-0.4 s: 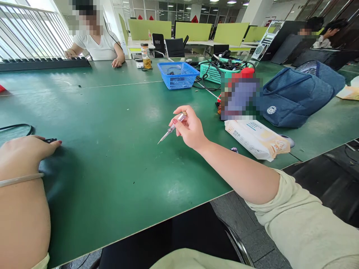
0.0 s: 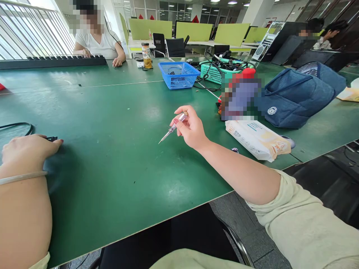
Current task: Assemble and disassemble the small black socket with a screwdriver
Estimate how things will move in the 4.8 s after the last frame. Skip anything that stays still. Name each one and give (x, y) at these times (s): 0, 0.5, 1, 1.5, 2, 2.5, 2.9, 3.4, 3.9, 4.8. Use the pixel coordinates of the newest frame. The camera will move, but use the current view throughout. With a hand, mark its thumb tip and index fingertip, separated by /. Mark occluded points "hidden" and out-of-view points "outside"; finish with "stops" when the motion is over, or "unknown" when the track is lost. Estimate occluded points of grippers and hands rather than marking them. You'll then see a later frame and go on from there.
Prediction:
clear-handled screwdriver: (173, 128) (173, 128) (173, 128) (171, 132) (177, 128) (176, 131) (176, 131) (176, 134) (175, 130) (178, 134)
small black socket: (52, 139) (54, 140) (63, 143) (162, 158) stops
left hand: (66, 141)/(45, 142) (67, 142)/(45, 139) (72, 140)/(54, 143) (168, 161)/(160, 157) (162, 162)/(163, 156) (165, 164)/(165, 156) stops
right hand: (173, 119)/(177, 116) (172, 119)/(177, 116) (172, 119)/(176, 116) (168, 128)/(170, 117) (175, 117)/(178, 110) (175, 118)/(179, 113) (174, 122)/(178, 115) (171, 126)/(177, 117) (169, 119)/(178, 117) (179, 115)/(182, 123)

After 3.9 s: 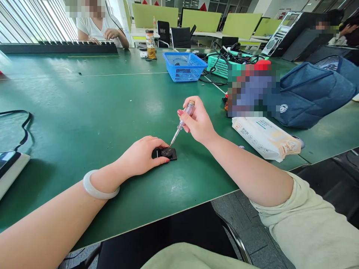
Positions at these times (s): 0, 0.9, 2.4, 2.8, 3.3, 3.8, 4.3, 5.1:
right hand: (176, 111)/(185, 109) (189, 106)/(190, 117) (193, 96)/(191, 118) (194, 96)/(192, 120) (189, 100)/(190, 121) (181, 100)/(188, 120) (189, 98)/(192, 119) (186, 101)/(190, 121)

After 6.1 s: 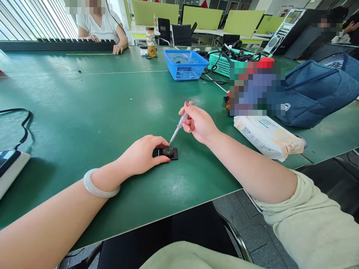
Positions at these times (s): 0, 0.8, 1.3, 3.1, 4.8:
black smartphone: (6, 161) (6, 161) (6, 161) hidden (66, 98)
white power bank: (12, 173) (12, 173) (12, 173) hidden (75, 120)

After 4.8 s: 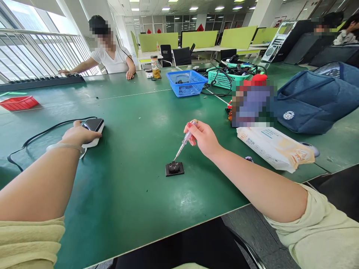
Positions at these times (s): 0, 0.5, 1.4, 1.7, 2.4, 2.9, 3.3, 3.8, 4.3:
black smartphone: (91, 127) (92, 125) (89, 131) (89, 130) (87, 130) (87, 131) (83, 132) (84, 130) (81, 131)
white power bank: (93, 140) (93, 138) (97, 133) (97, 132) (95, 132) stops
left hand: (103, 133)/(77, 123) (104, 129)/(73, 119) (101, 140)/(70, 124) (100, 139)/(70, 125) (100, 140)/(66, 127) (99, 136)/(68, 127) (94, 135)/(62, 129) (97, 138)/(68, 129) (93, 139)/(64, 130)

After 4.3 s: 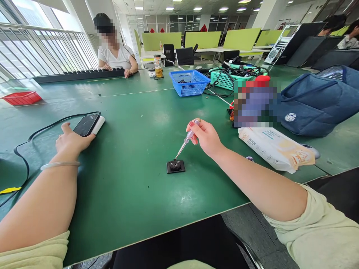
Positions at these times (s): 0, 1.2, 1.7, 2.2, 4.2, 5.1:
black smartphone: (86, 126) (70, 128) (72, 128) (73, 128) (72, 127) (62, 124)
white power bank: (97, 126) (84, 129) (82, 130) stops
left hand: (96, 135)/(67, 126) (81, 139)/(50, 132) unknown

